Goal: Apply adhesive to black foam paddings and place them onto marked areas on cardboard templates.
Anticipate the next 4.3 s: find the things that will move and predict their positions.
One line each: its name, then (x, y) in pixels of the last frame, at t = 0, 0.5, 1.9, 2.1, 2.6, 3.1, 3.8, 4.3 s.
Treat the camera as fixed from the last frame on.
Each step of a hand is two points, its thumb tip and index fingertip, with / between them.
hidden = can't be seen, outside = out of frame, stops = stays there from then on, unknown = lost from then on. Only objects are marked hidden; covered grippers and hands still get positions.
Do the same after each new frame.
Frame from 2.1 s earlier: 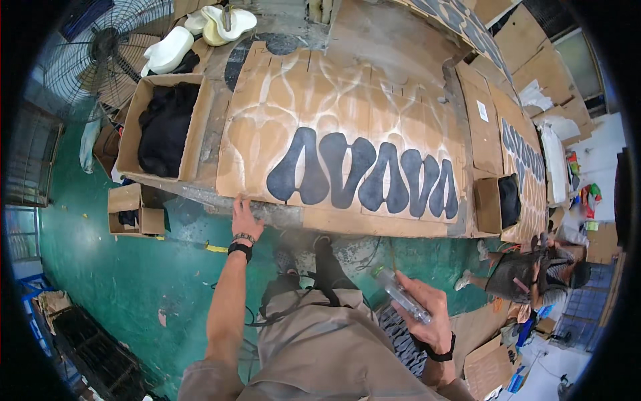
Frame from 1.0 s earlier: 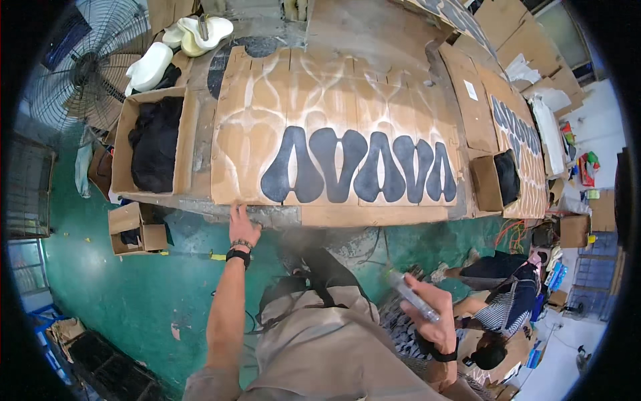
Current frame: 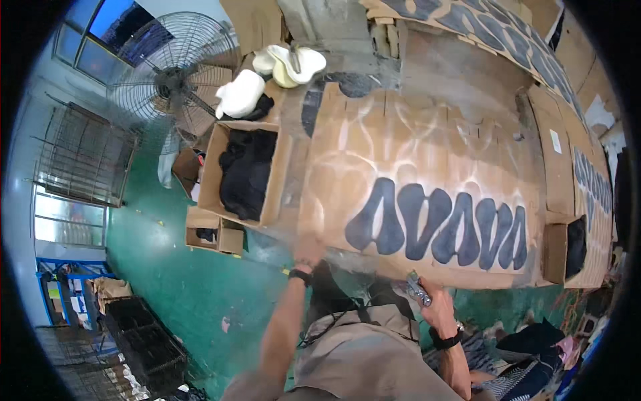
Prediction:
black saddle-shaped foam padding: hidden hidden (317, 185) (325, 178) (348, 180) (341, 189) (336, 198) (337, 200)
left hand: (321, 242)/(318, 240) (268, 182)/(264, 173) (296, 149)/(299, 172) (297, 135)/(301, 158) (334, 168)/(333, 186) (332, 211)/(326, 218) (330, 232)/(324, 239) (330, 235)/(323, 243)

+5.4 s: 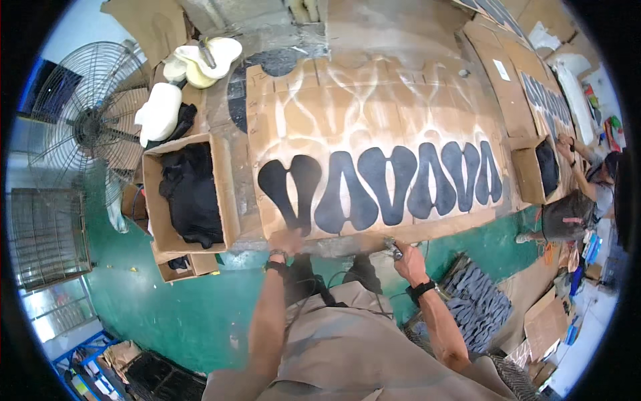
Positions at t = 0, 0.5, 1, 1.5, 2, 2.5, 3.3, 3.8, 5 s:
metal adhesive spray gun: (395, 251) (401, 252) (408, 272) (400, 312) (377, 344) (355, 370) (370, 343) (381, 343) (388, 348)
left hand: (302, 230)/(299, 243) (305, 242)/(310, 226) (311, 248)/(309, 225) (313, 255)/(310, 226) (317, 255)/(315, 223) (318, 257)/(314, 223) (317, 259)/(314, 225) (316, 258)/(314, 223) (321, 265)/(322, 253)
right hand: (402, 259)/(398, 247) (404, 260)/(402, 247) (411, 277)/(407, 256) (410, 327)/(395, 287) (382, 362)/(381, 322) (355, 384)/(351, 342) (371, 353)/(361, 320) (381, 357)/(376, 318) (391, 358)/(381, 325)

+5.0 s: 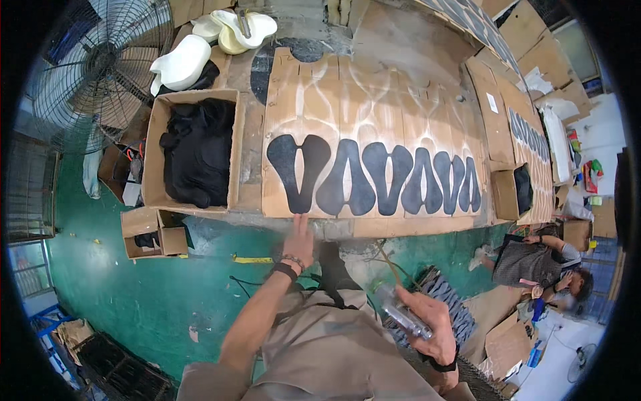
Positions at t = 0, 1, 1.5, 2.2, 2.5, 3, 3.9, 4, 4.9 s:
metal adhesive spray gun: (404, 314) (416, 294) (411, 301) (400, 311) (406, 305) (395, 319) (408, 296) (413, 288) (394, 316)
left hand: (305, 249)/(307, 237) (305, 253)/(307, 242) (307, 256)/(307, 236) (305, 244)/(307, 237) (300, 253)/(302, 246) (270, 237)/(267, 215) stops
right hand: (405, 327)/(399, 287) (405, 307)/(413, 275) (404, 312)/(410, 282) (404, 323)/(397, 288) (401, 316)/(404, 284) (401, 329)/(393, 292) (401, 304)/(406, 274) (403, 298)/(410, 268) (396, 326)/(392, 294)

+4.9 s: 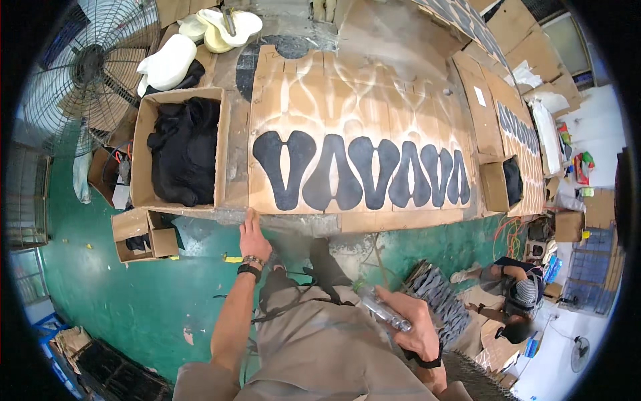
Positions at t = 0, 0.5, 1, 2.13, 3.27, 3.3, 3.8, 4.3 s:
metal adhesive spray gun: (384, 310) (381, 293) (377, 286) (390, 289) (389, 306) (389, 307) (375, 304) (376, 293)
right hand: (386, 319)/(381, 287) (376, 305)/(375, 273) (370, 294)/(371, 262) (388, 299)/(387, 267) (372, 312)/(384, 286) (372, 314)/(384, 288) (360, 316)/(370, 289) (366, 306)/(372, 280)

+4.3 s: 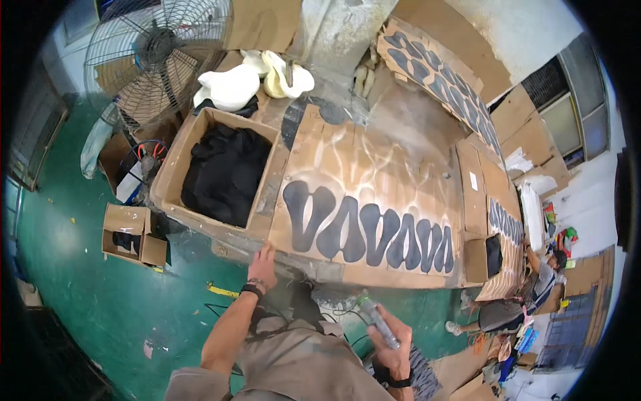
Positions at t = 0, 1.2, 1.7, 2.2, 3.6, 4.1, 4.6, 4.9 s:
metal adhesive spray gun: (379, 321) (377, 317) (383, 309) (352, 288) (360, 290) (374, 288) stops
black saddle-shaped foam padding: hidden hidden hidden hidden (298, 186) (331, 161) (293, 142) (292, 151)
left hand: (269, 273)/(271, 249) (227, 197)/(228, 188) (239, 202)/(236, 196) (241, 188)/(238, 181) (275, 165)/(269, 172) (318, 137)/(314, 138) (273, 146)/(274, 150) (282, 153)/(269, 158)
right hand: (369, 332)/(377, 310) (369, 322)/(378, 299) (374, 309)/(381, 291) (354, 293)/(355, 283) (359, 295)/(361, 286) (374, 293)/(375, 285) stops

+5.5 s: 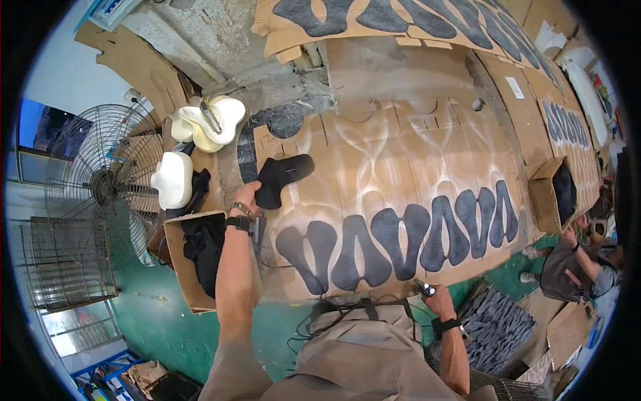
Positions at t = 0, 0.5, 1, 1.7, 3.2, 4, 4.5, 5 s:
black saddle-shaped foam padding: (279, 176) (248, 145) (239, 171) (294, 174) (291, 184) stops
left hand: (258, 180)/(263, 180) (221, 142)/(233, 132) (216, 160)/(221, 155) (291, 189)/(294, 183) (311, 210)/(310, 209) (315, 207)/(314, 207) (291, 224)/(302, 205) (305, 228)/(310, 206)

